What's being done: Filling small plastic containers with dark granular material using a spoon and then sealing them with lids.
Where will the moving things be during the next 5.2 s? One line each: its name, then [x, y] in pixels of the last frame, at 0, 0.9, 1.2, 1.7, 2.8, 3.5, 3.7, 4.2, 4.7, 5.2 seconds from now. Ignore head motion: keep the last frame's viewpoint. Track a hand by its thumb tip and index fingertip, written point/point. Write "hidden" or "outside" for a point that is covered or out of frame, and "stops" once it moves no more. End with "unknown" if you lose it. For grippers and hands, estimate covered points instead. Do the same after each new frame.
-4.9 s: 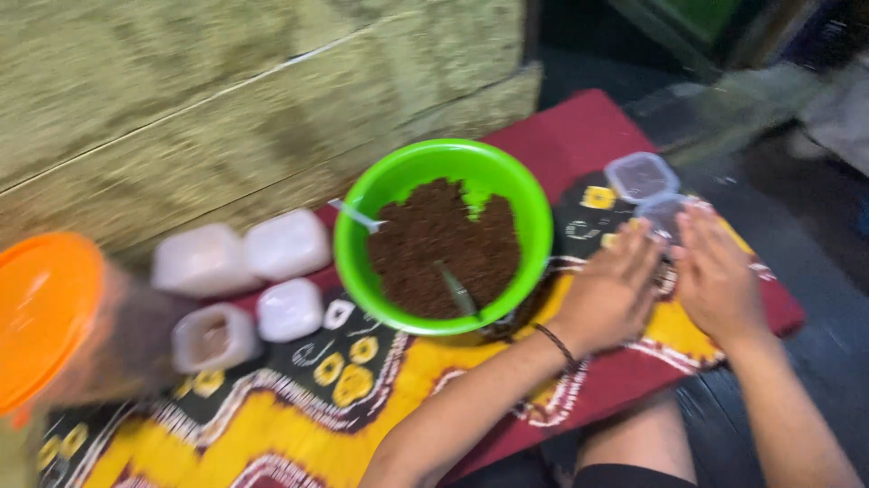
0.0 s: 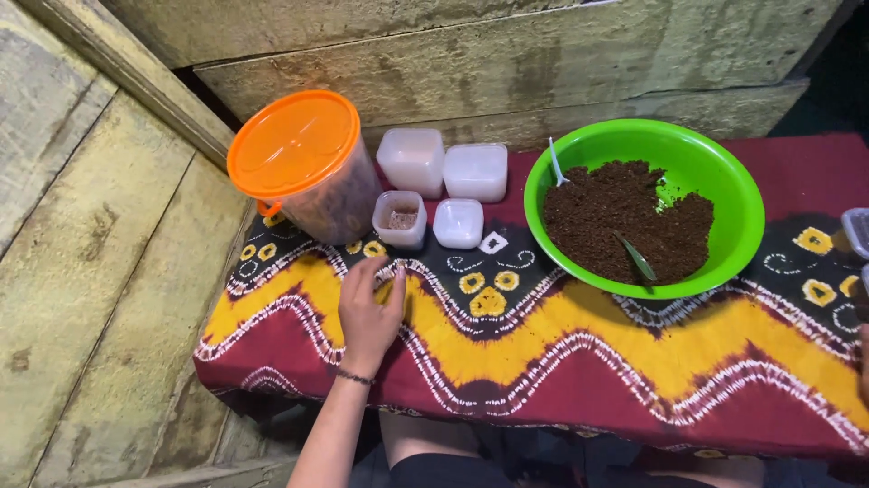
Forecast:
stack of open plastic containers with brown residue: [399, 220] [402, 229] [478, 291] [524, 313] [508, 322] [501, 325] [498, 318] [495, 312] [445, 265] [394, 244]
single clear plastic container: hidden hidden hidden hidden hidden [531, 322] [532, 314] [555, 310] [551, 326] [541, 325]
left hand: [403, 273]/[389, 257] [428, 260]/[399, 238] [482, 332]/[466, 284] [504, 355]/[497, 271] [519, 357]/[499, 278] [523, 357]/[519, 295] [519, 353]/[512, 290] [513, 345]/[493, 282] [460, 291]/[418, 249] [390, 261]/[368, 223]
right hand: [861, 328]/[838, 320] [560, 360]/[536, 330] [533, 339]/[522, 277] [535, 350]/[537, 275] [528, 354]/[521, 296] [536, 354]/[513, 310] [535, 350]/[520, 304] [561, 356]/[566, 283] [547, 355]/[542, 296] [537, 353]/[526, 292]

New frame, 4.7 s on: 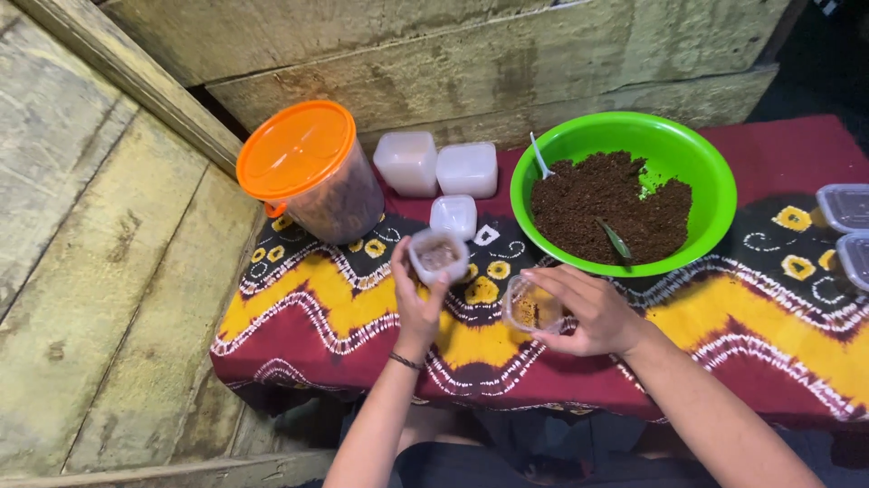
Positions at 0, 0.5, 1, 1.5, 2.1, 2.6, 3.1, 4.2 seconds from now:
stack of open plastic containers with brown residue: [437, 256] [392, 241] stops
single clear plastic container: [532, 304] [527, 303] [525, 303] [524, 309] [525, 310] [422, 304] [390, 296] [389, 294]
green bowl of dark granules: [623, 194] [623, 194] [623, 194] [623, 194] [623, 194] [623, 194] [620, 194] [564, 309]
left hand: [450, 278]/[412, 242] [387, 256]/[367, 222] [419, 300]/[352, 270] [522, 350]/[491, 276] [528, 344]/[499, 272] [431, 327]/[405, 275] [385, 332]/[356, 272] [472, 308]/[445, 280]
right hand: [531, 332]/[523, 276] [525, 334]/[512, 276] [531, 350]/[538, 261] [542, 347]/[547, 269] [549, 348]/[553, 266] [647, 328]/[645, 287] [685, 243]/[734, 216] [653, 338]/[664, 293]

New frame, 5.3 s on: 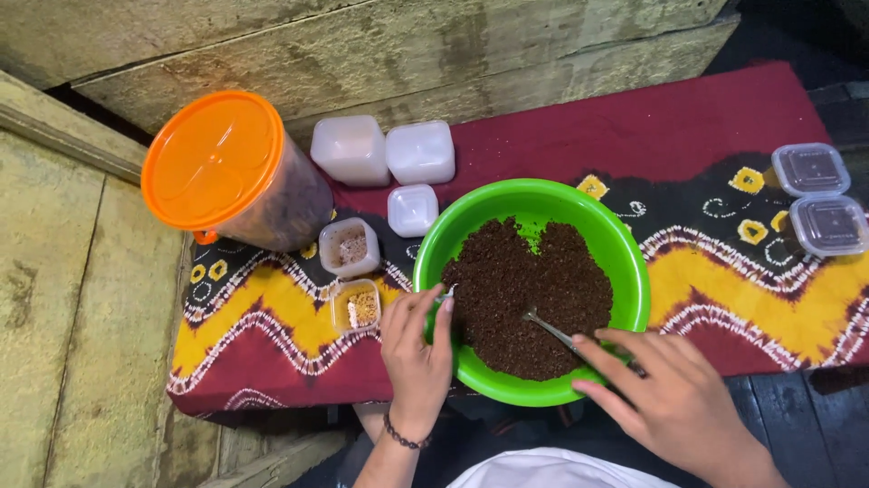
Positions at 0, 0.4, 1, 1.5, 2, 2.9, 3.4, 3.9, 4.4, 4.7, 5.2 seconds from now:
white plastic spoon: [444, 296] [457, 282] [461, 276] [446, 278] [454, 282] [469, 285] [503, 232] [475, 254] [486, 259] [491, 258] [487, 251]
metal spoon: [563, 338] [549, 302] [545, 295] [542, 288] [551, 311] [564, 287] [598, 235] [548, 284] [573, 285] [596, 241] [547, 296]
left hand: [447, 307]/[442, 290] [448, 304]/[455, 288] [458, 302]/[466, 287] [440, 314]/[443, 302] [458, 312]/[461, 293] [467, 297]/[473, 287] [490, 240]/[484, 241] [460, 234]/[465, 235] [465, 244]/[473, 242] stops
right hand: [578, 390]/[580, 345] [605, 326]/[583, 300] [574, 264]/[578, 248] [626, 329]/[603, 303] [633, 331]/[602, 317] [624, 294]/[604, 281] [665, 277]/[655, 249] [592, 322]/[596, 308] [619, 331]/[629, 317] [644, 282]/[650, 273] [588, 333]/[601, 327]

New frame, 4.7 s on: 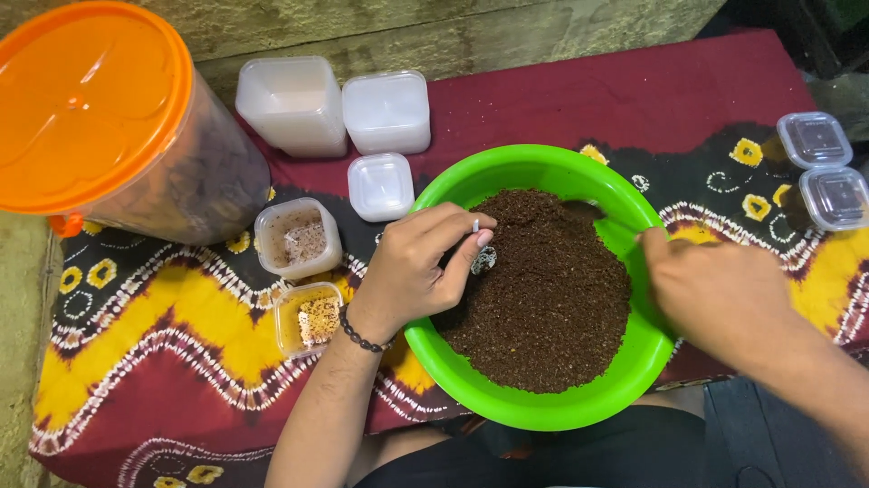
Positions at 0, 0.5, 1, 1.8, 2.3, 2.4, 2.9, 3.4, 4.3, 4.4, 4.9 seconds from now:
white plastic spoon: [481, 245] [476, 239] [480, 242] [485, 246] [487, 244] [485, 243] [484, 241] [477, 240] [478, 241] [477, 238] [471, 231]
metal spoon: [607, 221] [559, 290] [567, 322] [594, 261] [550, 319] [555, 307] [605, 210] [558, 279] [599, 223] [609, 213] [541, 263]
left hand: [485, 233]/[489, 231] [479, 226]/[484, 224] [484, 229]/[489, 226] [490, 236]/[498, 231] [490, 236]/[499, 233] [490, 235]/[497, 234] [488, 229]/[492, 226] [472, 221]/[475, 225] [478, 223]/[479, 226] [476, 221]/[478, 225] [459, 213]/[467, 217]
right hand: [668, 268]/[673, 257] [613, 332]/[627, 324] [640, 362]/[636, 344] [635, 304]/[660, 295] [604, 344]/[626, 344] [609, 329]/[628, 333] [651, 274]/[675, 248] [603, 312]/[622, 307] [658, 277]/[665, 247] [654, 279]/[671, 244] [592, 285]/[601, 282]

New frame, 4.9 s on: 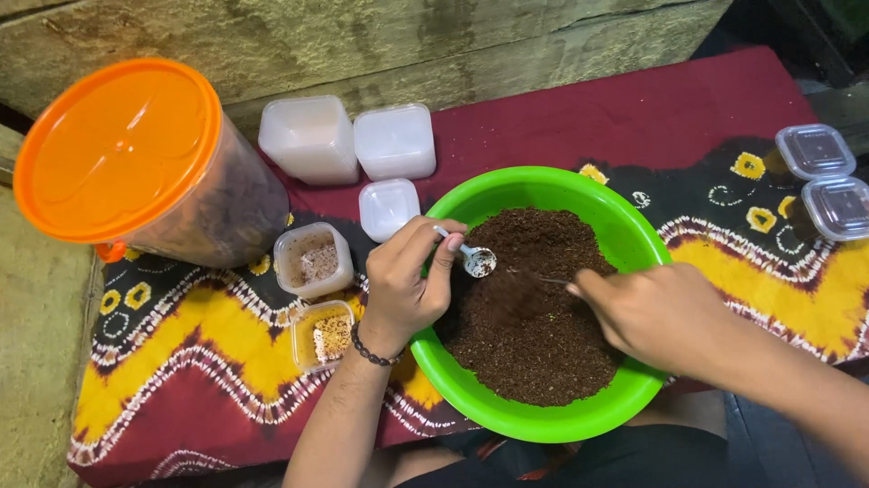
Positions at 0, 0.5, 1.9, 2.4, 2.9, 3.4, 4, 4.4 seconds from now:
metal spoon: [542, 279] [573, 300] [565, 287] [495, 317] [580, 277] [577, 345] [589, 218] [556, 276]
left hand: [454, 233]/[463, 237] [468, 239]/[473, 240] [472, 242]/[477, 240] [465, 229]/[472, 235] stops
right hand: [592, 300]/[601, 297] [629, 322]/[628, 305] [632, 302]/[623, 286] [556, 321]/[565, 318] [614, 302]/[654, 299] [560, 362]/[561, 334] [612, 243]/[607, 232] [591, 309]/[578, 291]

